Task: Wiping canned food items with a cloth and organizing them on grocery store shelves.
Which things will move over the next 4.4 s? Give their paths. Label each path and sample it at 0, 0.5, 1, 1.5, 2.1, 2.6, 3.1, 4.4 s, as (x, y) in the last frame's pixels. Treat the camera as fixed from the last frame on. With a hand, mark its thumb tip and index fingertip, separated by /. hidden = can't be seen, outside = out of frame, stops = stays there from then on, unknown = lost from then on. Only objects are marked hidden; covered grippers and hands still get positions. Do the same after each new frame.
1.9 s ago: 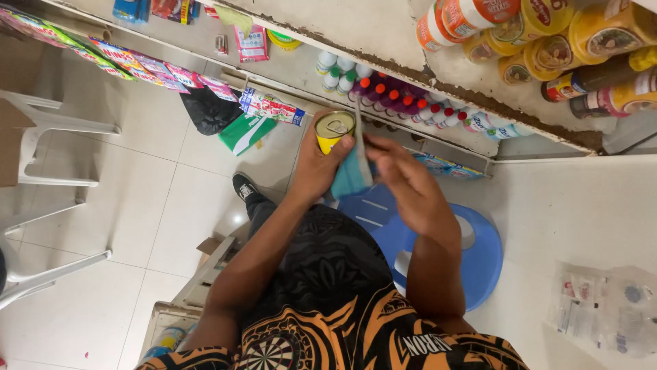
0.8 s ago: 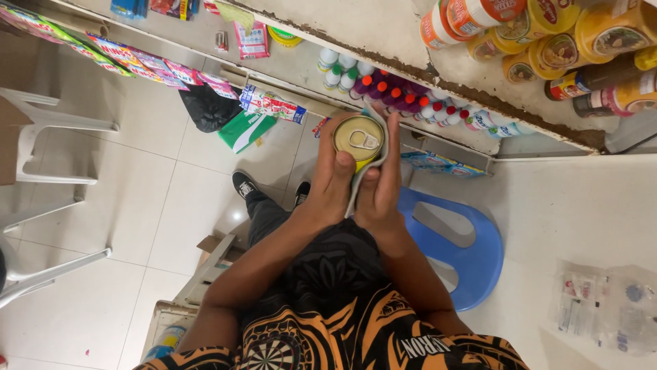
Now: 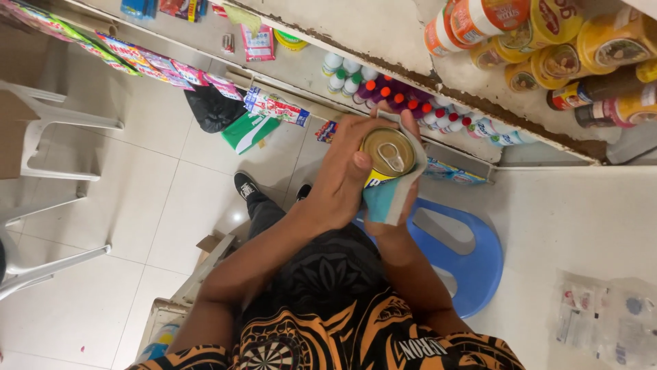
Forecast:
yellow Argentina can: (386, 157) (357, 134) (308, 127) (234, 104) (192, 150) (161, 144) (163, 136) (141, 134)
blue and grey cloth: (395, 191) (366, 166) (326, 151) (235, 157) (218, 141) (182, 151) (186, 145) (148, 183)
left hand: (361, 154)/(395, 119) (354, 149)/(347, 95) (272, 126)/(308, 83) (204, 118)/(225, 56) (143, 163)/(205, 100) (152, 177)/(186, 102) (135, 150)/(179, 92) (86, 159)/(152, 80)
right hand: (384, 173)/(413, 125) (369, 159)/(392, 113) (331, 149)/(361, 76) (228, 144)/(282, 97) (203, 192)/(282, 106) (154, 185)/(249, 91) (166, 176)/(259, 102) (149, 183)/(228, 94)

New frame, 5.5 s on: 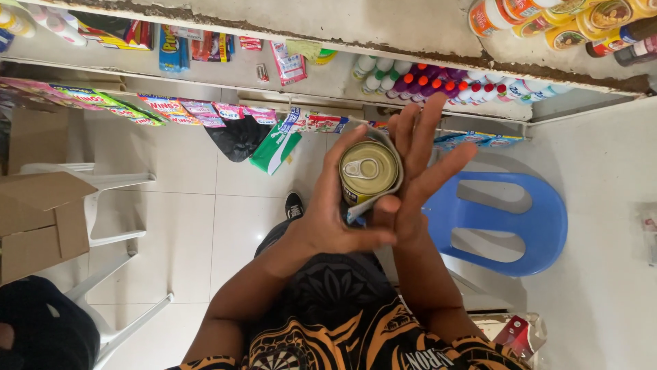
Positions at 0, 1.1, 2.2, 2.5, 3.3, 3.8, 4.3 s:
yellow Argentina can: (368, 172) (361, 160) (380, 183) (355, 138) outside outside outside
blue and grey cloth: (386, 185) (384, 177) (399, 157) (382, 172) (403, 135) (430, 96) (446, 92)
left hand: (394, 241)/(363, 128) (350, 175)/(356, 117) (396, 194)/(363, 140) (378, 162)/(343, 102) unknown
right hand: (393, 207)/(466, 149) (389, 206)/(395, 140) (396, 171)/(383, 155) (379, 153)/(385, 118) (420, 137)/(410, 106) (451, 97)/(428, 93) (466, 84)/(447, 57)

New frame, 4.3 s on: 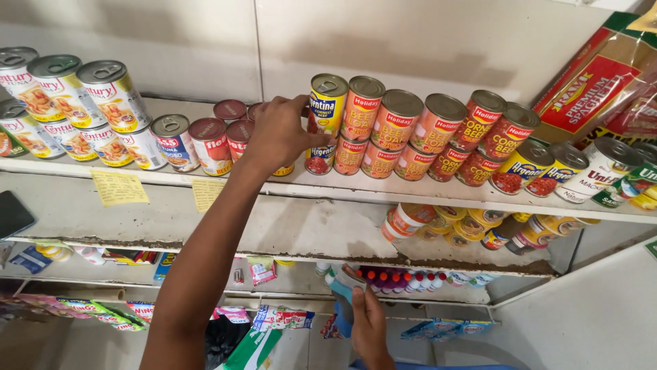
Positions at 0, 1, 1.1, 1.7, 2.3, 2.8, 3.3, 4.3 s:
blue and grey cloth: (345, 296) (351, 302) (352, 302) (353, 309) (349, 310) (353, 309) (349, 309) (384, 369)
left hand: (327, 141)/(312, 116) (326, 143)/(309, 114) (325, 142)/(307, 114) (331, 147)/(300, 120) (329, 150)/(306, 127) (320, 145)/(307, 123) (321, 144)/(308, 126) outside/(397, 305)
right hand: (355, 290)/(344, 271) (364, 296)/(351, 278) (365, 298)/(350, 284) (362, 304)/(353, 284) (360, 303)/(350, 282) (364, 303)/(355, 281) (361, 303)/(348, 293) outside/(393, 366)

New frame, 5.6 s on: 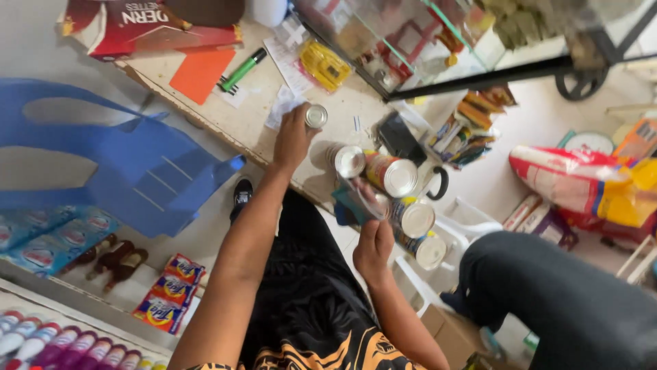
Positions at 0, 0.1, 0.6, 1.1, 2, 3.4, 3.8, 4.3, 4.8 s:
blue and grey cloth: (356, 202) (351, 197) (311, 249) (318, 280) (341, 274) (328, 295) (321, 289) (319, 293) (311, 340)
small orange Holiday can: (315, 117) (312, 118) (270, 240) (277, 283) (334, 266) (326, 285) (324, 271) (310, 275) (315, 315)
left hand: (321, 133)/(310, 106) (322, 134)/(307, 106) (288, 259)/(269, 213) (299, 311)/(290, 244) (342, 291)/(325, 234) (351, 268)/(367, 267) (321, 278)/(356, 245) (305, 290)/(346, 235) (301, 333)/(361, 255)
right hand: (372, 220)/(364, 184) (365, 211)/(362, 175) (352, 254)/(338, 208) (353, 288)/(342, 242) (386, 241)/(367, 200) (296, 282)/(350, 287) (286, 279)/(362, 286) (288, 291)/(336, 286) (282, 316)/(341, 321)

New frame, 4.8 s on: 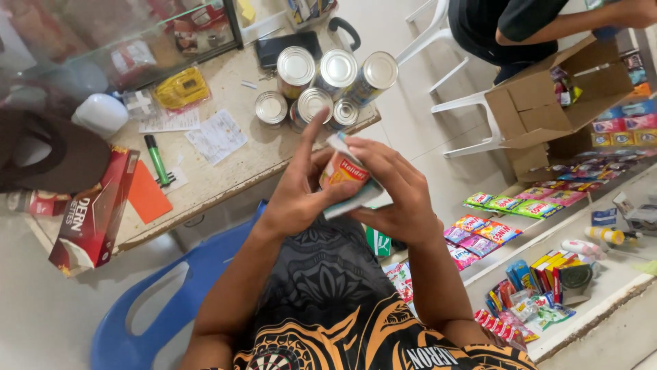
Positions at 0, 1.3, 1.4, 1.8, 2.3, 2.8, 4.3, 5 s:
blue and grey cloth: (357, 185) (347, 224) (342, 221) (330, 213) (336, 233) (336, 239) (361, 223) (372, 223)
small orange Holiday can: (345, 174) (336, 199) (327, 193) (310, 202) (314, 214) (316, 219) (347, 203) (359, 204)
left hand: (355, 193)/(324, 111) (327, 202)/(342, 133) (333, 214)/(312, 128) (330, 231)/(286, 135) (320, 257)/(291, 142) (323, 265)/(280, 147) (353, 234)/(348, 146) (312, 186)/(318, 151)
right hand: (330, 200)/(349, 150) (325, 223)/(350, 181) (328, 213)/(344, 176) (319, 223)/(325, 190) (317, 234)/(345, 217) (323, 239)/(346, 232) (334, 210)/(361, 186) (348, 208)/(375, 183)

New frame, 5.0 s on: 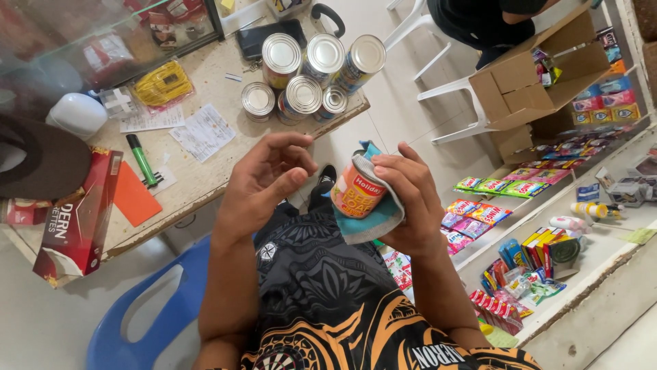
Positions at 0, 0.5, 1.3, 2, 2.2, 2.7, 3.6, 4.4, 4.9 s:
blue and grey cloth: (374, 209) (370, 218) (357, 214) (343, 230) (334, 195) (324, 178) (315, 171) (322, 190) (319, 167)
small orange Holiday can: (359, 190) (351, 199) (343, 192) (329, 210) (320, 180) (315, 173) (309, 170) (313, 179) (318, 182)
left hand: (309, 176)/(313, 140) (336, 200)/(352, 176) (352, 212)/(354, 185) (329, 224)/(334, 194) (345, 195)/(316, 157) (335, 190)/(307, 150) (333, 185)/(301, 161) (329, 195)/(318, 163) (340, 203)/(324, 169)
right hand: (347, 195)/(375, 167) (342, 208)/(367, 175) (331, 199)/(347, 166) (317, 218)/(332, 187) (317, 184)/(322, 158) (316, 178)/(310, 150) (310, 177)/(304, 152) (315, 190)/(310, 159) (309, 196)/(319, 158)

